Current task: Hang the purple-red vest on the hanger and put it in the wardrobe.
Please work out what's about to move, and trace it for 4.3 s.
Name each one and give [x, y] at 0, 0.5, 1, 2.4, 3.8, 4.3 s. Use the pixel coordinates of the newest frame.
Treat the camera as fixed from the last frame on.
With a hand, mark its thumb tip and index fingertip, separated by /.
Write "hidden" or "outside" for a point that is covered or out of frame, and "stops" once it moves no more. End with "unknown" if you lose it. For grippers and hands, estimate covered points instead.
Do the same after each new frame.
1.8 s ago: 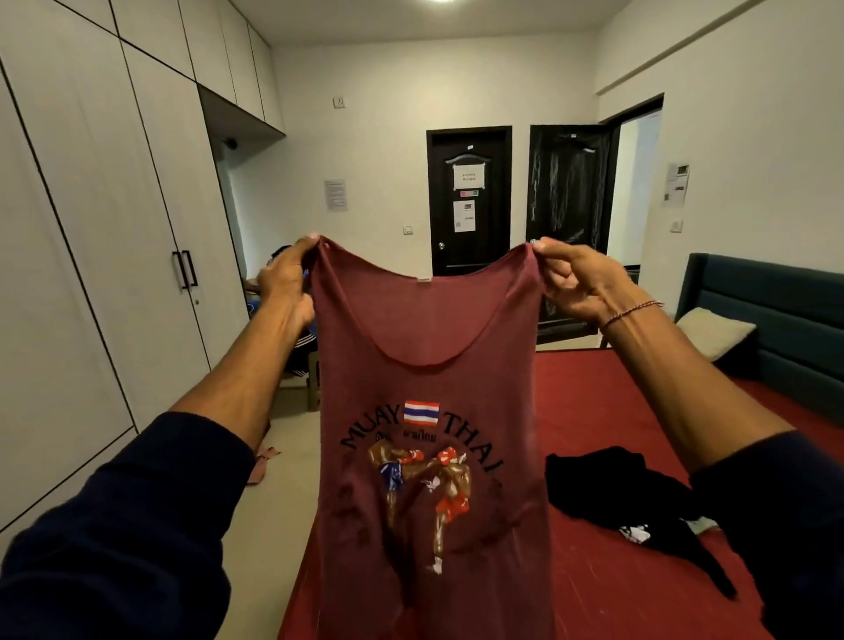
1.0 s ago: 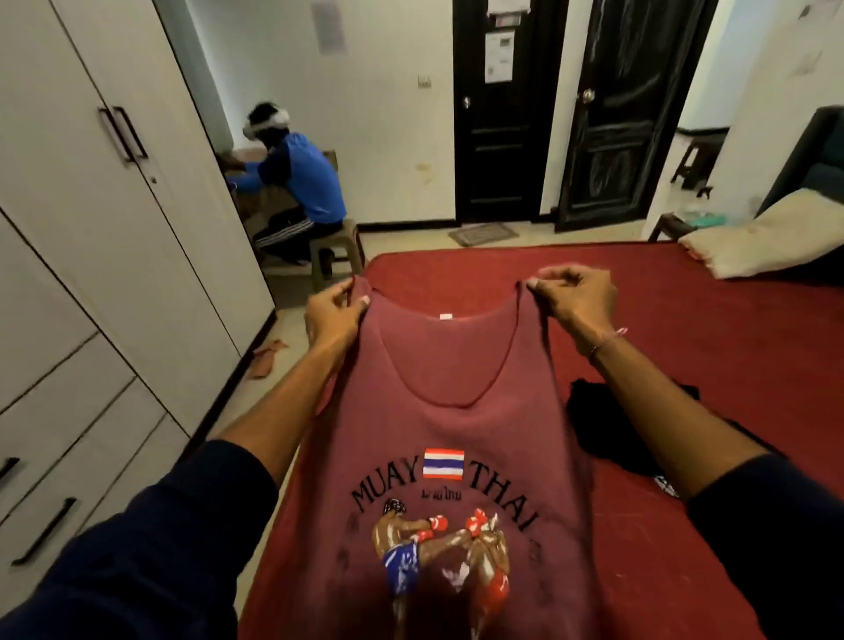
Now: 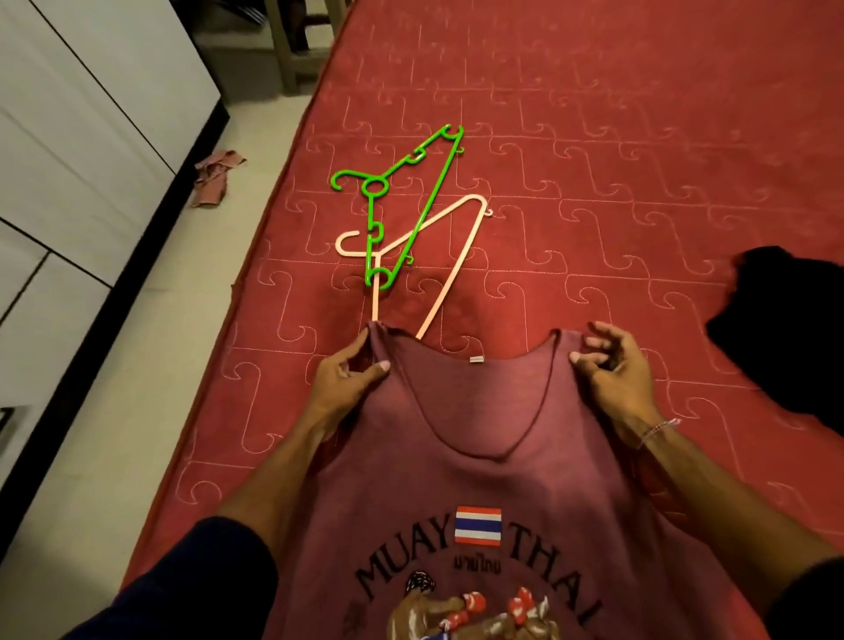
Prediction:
purple-red Muay Thai vest: [477, 574] [469, 539] [465, 534] [482, 576] [474, 578] [478, 583]
green plastic hanger: [400, 201] [400, 201] [403, 219] [566, 340] [465, 345] [463, 350]
left hand: [388, 364]/[367, 328] [379, 362]/[368, 337] [380, 361]/[365, 336] [392, 337]/[383, 329] [374, 349]/[366, 326] [367, 364]/[372, 348]
right hand: [575, 362]/[591, 331] [418, 306]/[407, 275] [385, 290]/[375, 280] [590, 312]/[596, 308] [484, 319]/[491, 323] [486, 325]/[491, 326]

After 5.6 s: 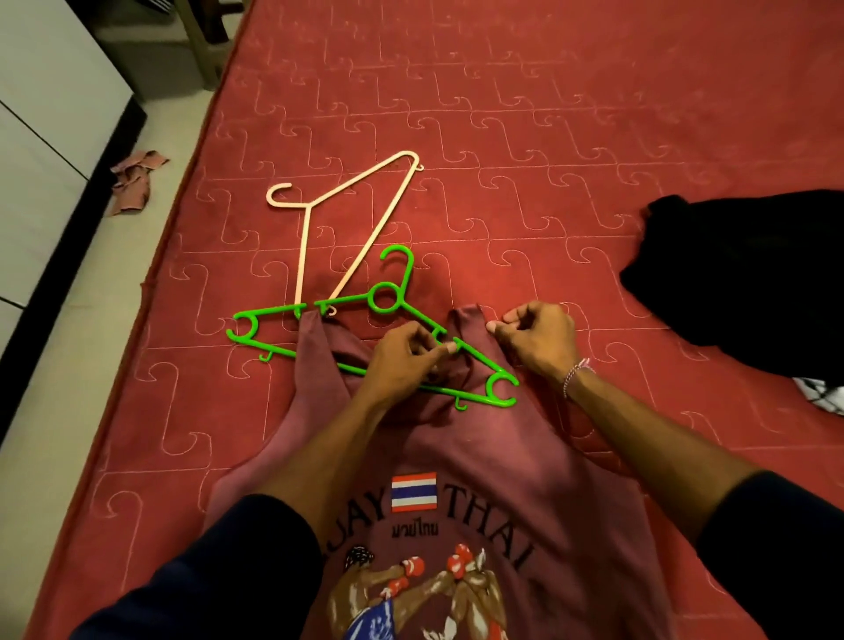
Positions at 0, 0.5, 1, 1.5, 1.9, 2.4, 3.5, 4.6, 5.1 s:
purple-red Muay Thai vest: [422, 541] [423, 544] [422, 547] [425, 547] [422, 546] [427, 549] [422, 557] [412, 557] outside
green plastic hanger: [376, 337] [366, 327] [342, 315] [353, 310] [353, 310] [360, 314] [381, 312] [385, 285] outside
left hand: [454, 349]/[433, 352] [432, 328]/[425, 330] [411, 307]/[405, 306] [422, 301]/[415, 302] [421, 303]/[414, 302] [436, 310]/[425, 304] [451, 313]/[452, 309] [431, 290]/[428, 271] outside
right hand: [489, 323]/[505, 324] [513, 315]/[518, 324] [531, 321]/[515, 324] [530, 312]/[523, 324] [537, 302]/[527, 312] [510, 295]/[495, 294] [456, 317]/[453, 316] [478, 263]/[474, 271] outside

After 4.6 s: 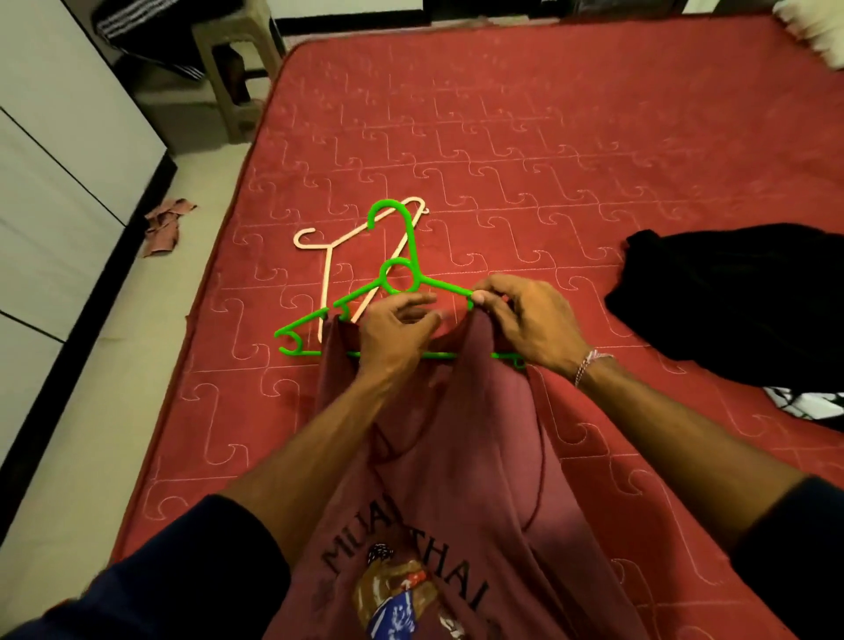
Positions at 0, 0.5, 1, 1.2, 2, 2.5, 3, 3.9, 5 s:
purple-red Muay Thai vest: [429, 541] [402, 491] [228, 534] hidden hidden hidden hidden hidden hidden
green plastic hanger: [401, 313] [354, 76] hidden hidden hidden hidden hidden hidden hidden
left hand: [439, 315]/[437, 300] [170, 28]/[143, 131] unknown
right hand: [477, 293]/[474, 299] outside/[558, 43] unknown

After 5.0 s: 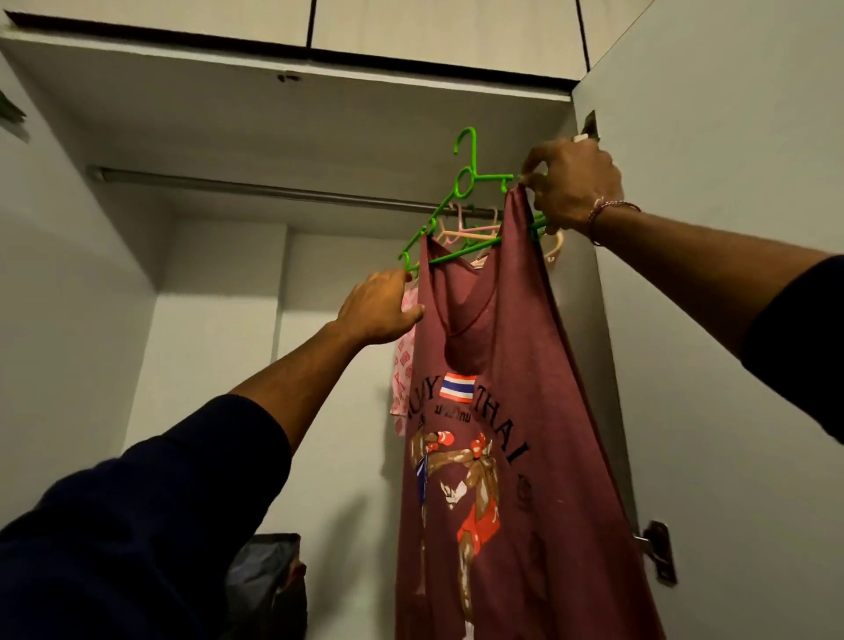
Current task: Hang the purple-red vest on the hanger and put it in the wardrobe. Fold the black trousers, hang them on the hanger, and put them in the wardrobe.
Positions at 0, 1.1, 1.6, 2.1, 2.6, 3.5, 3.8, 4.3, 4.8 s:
purple-red Muay Thai vest: [481, 462] [433, 390] [441, 416] [434, 432] [434, 432] hidden hidden hidden hidden
green plastic hanger: [466, 214] [417, 252] [422, 261] [431, 259] [431, 259] hidden hidden hidden hidden
left hand: [427, 307]/[409, 276] [399, 295]/[395, 274] [415, 323]/[408, 303] [434, 371]/[425, 349] [512, 471]/[498, 430] unknown
right hand: [519, 173]/[523, 168] [446, 226]/[446, 225] [456, 241]/[460, 230] [480, 286]/[496, 257] [540, 477]/[548, 464] unknown

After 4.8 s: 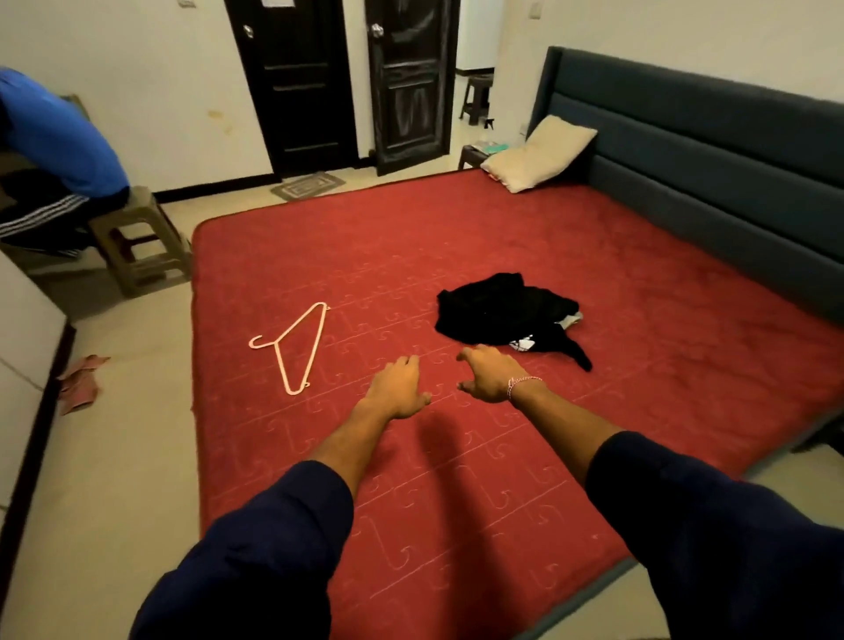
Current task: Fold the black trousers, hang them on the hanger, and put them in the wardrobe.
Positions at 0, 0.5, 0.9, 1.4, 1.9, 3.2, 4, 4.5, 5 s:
black trousers: [498, 311] [498, 311] [498, 311] [498, 309] [508, 308] [498, 258] [445, 231] [375, 165] [396, 125]
left hand: [431, 396]/[414, 360] [497, 360]/[481, 344] [513, 346]/[501, 341] [492, 314]/[489, 326] [483, 285]/[496, 301] [529, 111]/[535, 117] [443, 62]/[440, 95] outside outside
right hand: [455, 386]/[458, 356] [510, 364]/[511, 352] [515, 343]/[515, 339] [495, 330]/[496, 327] [493, 303]/[486, 303] [534, 161]/[533, 143] [526, 25]/[523, 24] [468, 48]/[471, 10] outside

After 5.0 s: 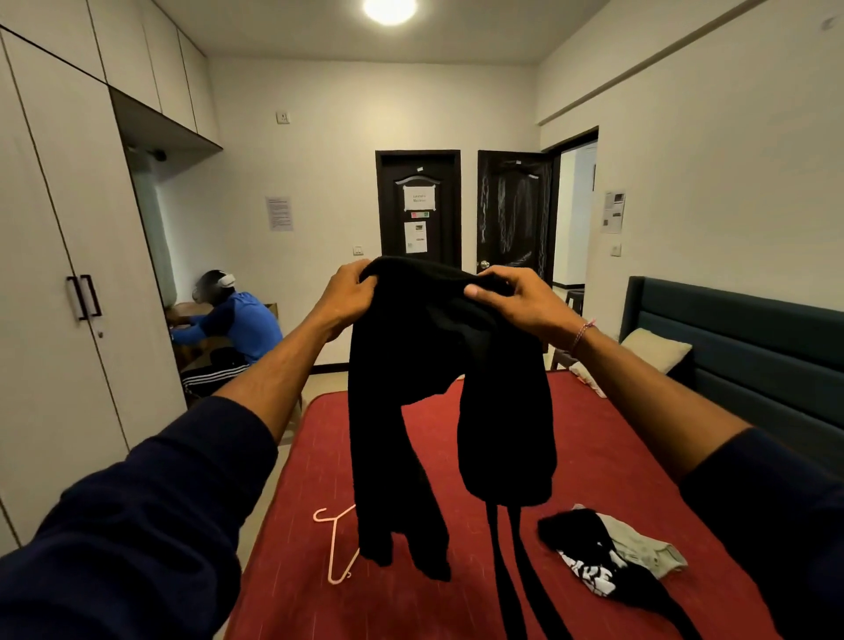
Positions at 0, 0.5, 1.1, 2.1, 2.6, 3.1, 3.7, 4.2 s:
black trousers: [435, 356] [457, 399] [451, 420] [458, 461] [462, 458] [462, 459] [439, 456] [438, 452]
left hand: [380, 272]/[388, 277] [420, 299]/[402, 299] [434, 292]/[439, 325] [473, 337]/[451, 313] [455, 291]/[451, 298] [400, 278]/[392, 298] [332, 306]/[343, 319] [356, 300]/[357, 312]
right hand: [469, 290]/[467, 286] [489, 239]/[484, 272] [452, 285]/[480, 250] [462, 292]/[459, 309] [457, 310]/[447, 304] [485, 292]/[478, 295] [523, 275]/[513, 286] [512, 287]/[532, 290]

